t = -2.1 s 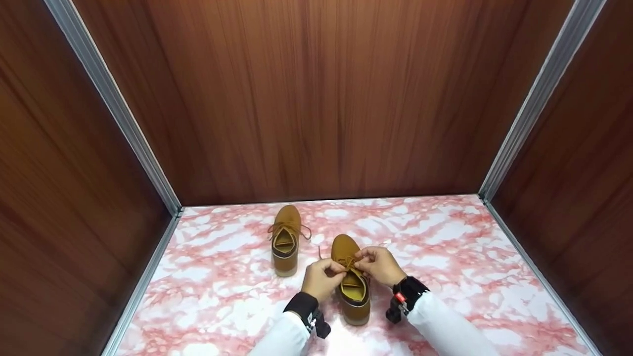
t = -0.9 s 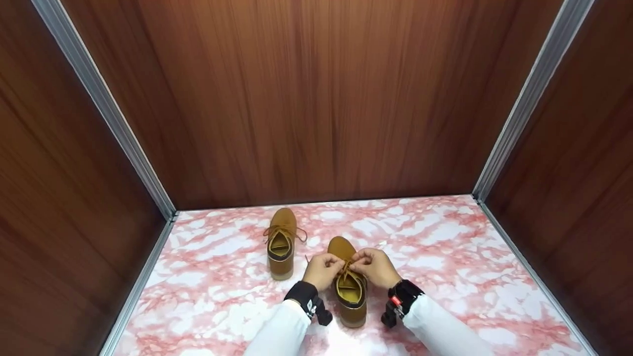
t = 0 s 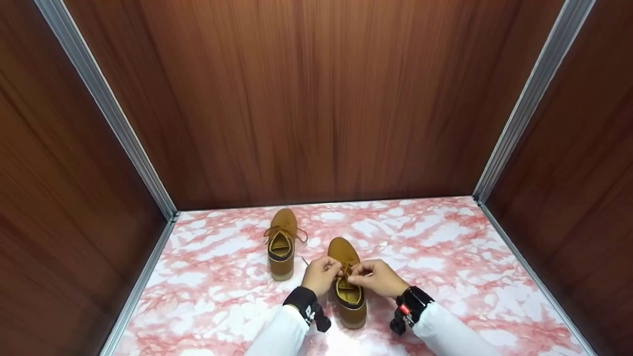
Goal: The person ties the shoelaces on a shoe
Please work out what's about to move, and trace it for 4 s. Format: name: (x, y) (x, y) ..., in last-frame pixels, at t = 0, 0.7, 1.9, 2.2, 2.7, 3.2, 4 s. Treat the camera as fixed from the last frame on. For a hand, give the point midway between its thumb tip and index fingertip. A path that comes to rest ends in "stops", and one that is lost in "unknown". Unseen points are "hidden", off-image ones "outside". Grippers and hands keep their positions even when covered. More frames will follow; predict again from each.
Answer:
right hand: (355, 275) (353, 279) (361, 269) (362, 268) (363, 268) (365, 267) (370, 261)

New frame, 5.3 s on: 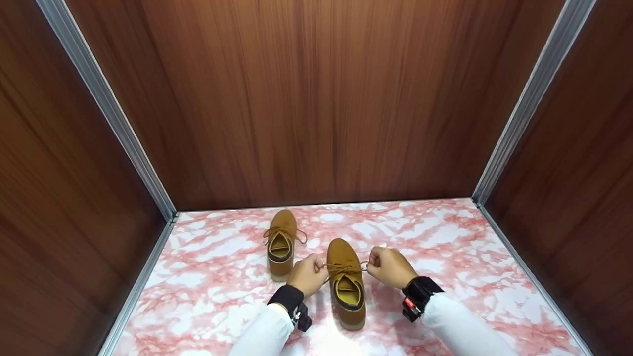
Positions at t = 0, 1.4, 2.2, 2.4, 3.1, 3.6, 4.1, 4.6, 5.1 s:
left hand: (327, 267) (329, 267) (335, 267) (334, 267) (328, 265) (318, 270) (313, 271) (316, 275) (323, 271)

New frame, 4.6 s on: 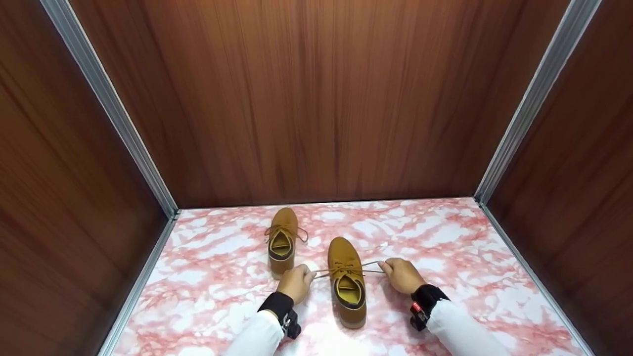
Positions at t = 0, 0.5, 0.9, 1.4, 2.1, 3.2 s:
tan suede shoe: (347, 282) (347, 282) (347, 282) (347, 281) (332, 245) (327, 243)
brown shoelace: (346, 269) (345, 269) (345, 269) (345, 268) (330, 237) (326, 233)
left hand: (317, 273) (323, 269) (332, 284) (348, 288) (329, 253) (323, 245)
right hand: (388, 266) (380, 257) (375, 276) (363, 290) (345, 255) (340, 245)

